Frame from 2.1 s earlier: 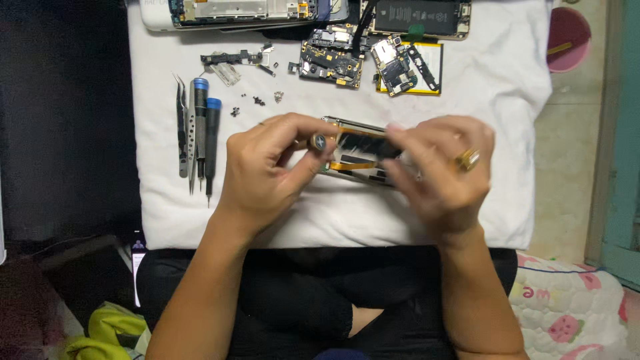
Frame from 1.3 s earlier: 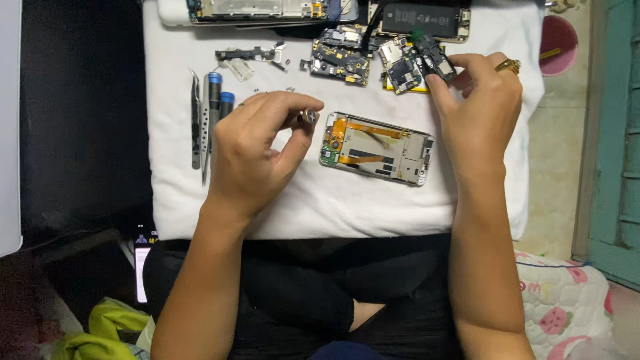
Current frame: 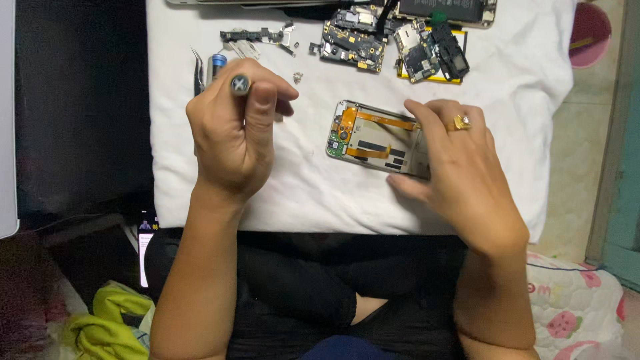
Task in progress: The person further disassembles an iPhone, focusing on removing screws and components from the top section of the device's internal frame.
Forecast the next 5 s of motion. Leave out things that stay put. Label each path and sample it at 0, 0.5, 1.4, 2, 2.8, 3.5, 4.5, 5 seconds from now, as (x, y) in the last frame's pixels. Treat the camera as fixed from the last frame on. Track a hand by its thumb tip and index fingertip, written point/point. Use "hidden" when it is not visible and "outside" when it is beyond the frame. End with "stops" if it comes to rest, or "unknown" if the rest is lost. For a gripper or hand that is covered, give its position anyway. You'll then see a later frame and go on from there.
gold precision screwdriver: (240, 88) (313, 109) (317, 162) (295, 117) stops
phone internal frame: (382, 138) (377, 150) (360, 137) stops
orange flex cable: (367, 153) (366, 170) (387, 160) (387, 160) (388, 161) (387, 153) stops
small green circuit board with antenna wire: (335, 148) (337, 176) (382, 185) stops
left hand: (260, 87)/(287, 99) (324, 124)/(325, 118) (332, 171)/(305, 181) (321, 119)/(325, 132) (321, 120)/(329, 131) (328, 120)/(333, 130) (323, 119)/(326, 128) (328, 124)/(325, 132)
right hand: (394, 182)/(407, 105) (399, 174)/(387, 110) (400, 135)/(399, 107) (399, 178)/(403, 175) (394, 177)/(396, 179) (393, 168)/(399, 178) (389, 169)/(402, 177) (392, 171)/(389, 168)

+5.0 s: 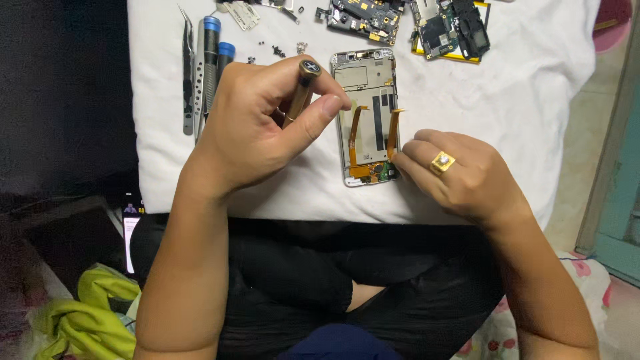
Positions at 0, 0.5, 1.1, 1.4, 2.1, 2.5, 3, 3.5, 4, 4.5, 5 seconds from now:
gold precision screwdriver: (301, 92) (305, 94) (300, 93) (301, 94) (296, 85) (287, 62) (284, 60) (291, 64) (317, 80) (299, 57) (220, 38)
phone internal frame: (366, 117) (366, 117) (366, 117) (366, 117) (366, 117) (366, 117) (366, 117) (366, 117) (366, 117) (366, 117) (393, 127)
orange flex cable: (393, 132) (392, 119) (415, 128) (500, 50) (480, 35) (466, 24) stops
small green circuit board with antenna wire: (387, 172) (387, 172) (387, 172) (387, 172) (387, 172) (387, 172) (387, 172) (387, 172) (387, 172) (387, 172) (365, 176)
left hand: (337, 100)/(333, 109) (339, 100)/(335, 109) (335, 98)/(328, 105) (336, 98)/(334, 102) (329, 88)/(303, 108) (318, 65)/(327, 73) (316, 61)/(311, 72) (321, 59)/(318, 65) (331, 78)/(335, 63) (318, 52)/(296, 84) (237, 39)/(229, 30)
right hand: (400, 155)/(396, 151) (393, 131)/(404, 78) (424, 110)/(430, 112) (513, 27)/(503, 22) (473, 46)/(468, 24) (411, 148)/(387, 129) (379, 177)/(377, 142) (387, 150)/(381, 121) (411, 141)/(380, 113) (398, 154)/(390, 146) (379, 172)/(399, 165)

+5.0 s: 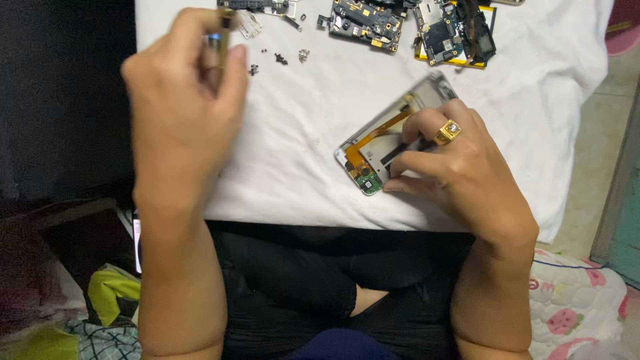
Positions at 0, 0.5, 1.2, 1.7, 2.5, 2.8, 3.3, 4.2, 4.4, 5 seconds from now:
gold precision screwdriver: (222, 48) (183, 65) (185, 76) (185, 76) (185, 76) (185, 76) (184, 70) (340, 115) (344, 121) (347, 124)
phone internal frame: (396, 133) (393, 144) (398, 147) (400, 147) (398, 147) (399, 148) (398, 142) (402, 136) (400, 136) (399, 141)
silver perforated tweezers: (201, 91) (201, 91) (201, 91) (209, 86) (168, 47) (200, 71) (209, 88) stops
small green circuit board with antenna wire: (367, 182) (365, 183) (365, 179) (368, 178) (366, 176) (367, 177) (360, 172) (358, 151) (359, 150) (376, 154)
left hand: (240, 48)/(232, 39) (183, 85)/(173, 62) (195, 123)/(188, 130) (191, 131)/(191, 144) (165, 102)/(147, 22) (184, 118)/(188, 90) (176, 84)/(171, 73) (356, 130)/(342, 86) (354, 133)/(346, 98) (342, 137)/(340, 93)
right hand: (382, 178)/(402, 172) (378, 191)/(394, 100) (371, 189)/(391, 103) (373, 187)/(391, 109) (371, 185)/(381, 118) (373, 186)/(383, 119) (367, 180)/(386, 114) (362, 171)/(391, 100) (364, 169)/(391, 100) (364, 176)/(397, 101)

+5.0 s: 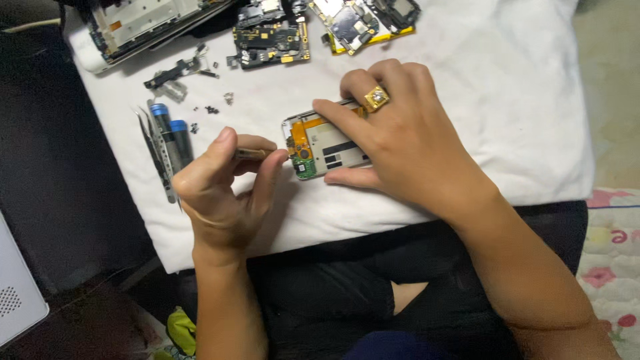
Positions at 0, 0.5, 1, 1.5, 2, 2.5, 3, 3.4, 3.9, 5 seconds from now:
gold precision screwdriver: (255, 154) (260, 155) (269, 157) (268, 154) (268, 154) hidden hidden hidden (207, 137) hidden
left hand: (278, 158)/(228, 132) (277, 162)/(239, 144) (284, 162)/(255, 152) (264, 158)/(254, 142) (282, 155)/(251, 144) (276, 156)/(262, 136) (264, 155)/(263, 133) (277, 152)/(255, 125) (253, 148)/(185, 102) (263, 159)/(261, 124)
right hand: (327, 184)/(323, 102) (325, 181)/(319, 102) (324, 182)/(317, 104) (324, 182)/(316, 102) (323, 178)/(315, 103) stops

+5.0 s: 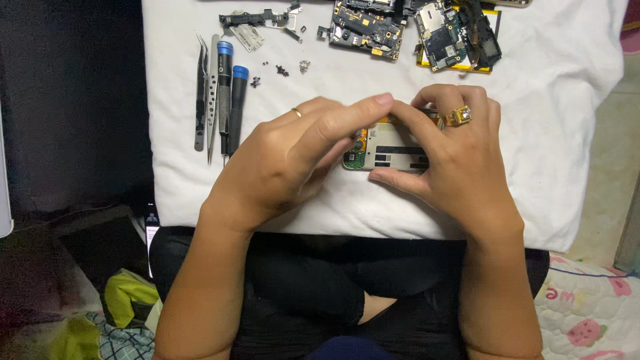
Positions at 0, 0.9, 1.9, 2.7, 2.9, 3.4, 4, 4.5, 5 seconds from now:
gold precision screwdriver: hidden hidden (208, 42) (235, 50) (183, 41) (314, 91) (318, 91) stops
left hand: (345, 138)/(376, 103) (354, 134)/(379, 102) (237, 39)/(213, 39) (261, 46)/(247, 40) (215, 45)/(198, 35) (335, 101)/(321, 88) (336, 100)/(321, 86) (333, 97)/(320, 90) (339, 100)/(327, 90)
right hand: (367, 175)/(387, 101) (364, 174)/(386, 101) (370, 175)/(390, 103) (370, 175)/(391, 102) (374, 174)/(390, 103) (372, 175)/(391, 103) (372, 176)/(391, 103) (358, 171)/(368, 127) (356, 171)/(368, 130)

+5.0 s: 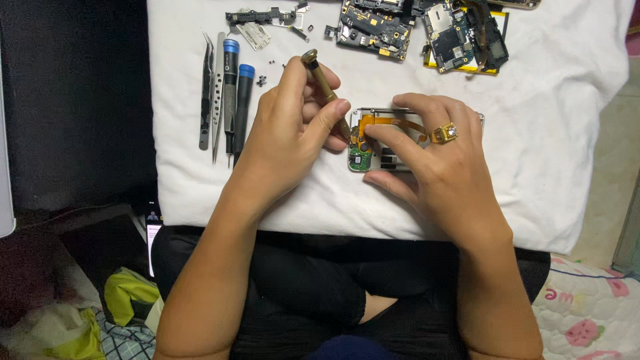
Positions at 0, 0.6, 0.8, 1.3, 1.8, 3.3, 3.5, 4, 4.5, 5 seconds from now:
gold precision screwdriver: (327, 94) (328, 95) (327, 94) (310, 81) (308, 80) (334, 103) (346, 108) (394, 136) stops
small green circuit board with antenna wire: (359, 160) (360, 162) (359, 161) (401, 160) (604, 97) (531, 117) (550, 128) (563, 132) (614, 139) (587, 143)
left hand: (345, 101)/(332, 90) (346, 104)/(333, 93) (346, 105)/(333, 91) (327, 82)/(311, 67) (329, 83)/(312, 66) (345, 111)/(343, 109) (357, 127)/(357, 123) (395, 156)/(393, 153) stops
right hand: (360, 172)/(372, 131) (352, 167)/(363, 146) (358, 158)/(367, 153) (403, 152)/(399, 152) (598, 105)/(582, 100) (531, 114)/(540, 115) (547, 126)/(557, 129) (567, 127)/(574, 128) (616, 150)/(610, 126) (587, 148)/(575, 138)

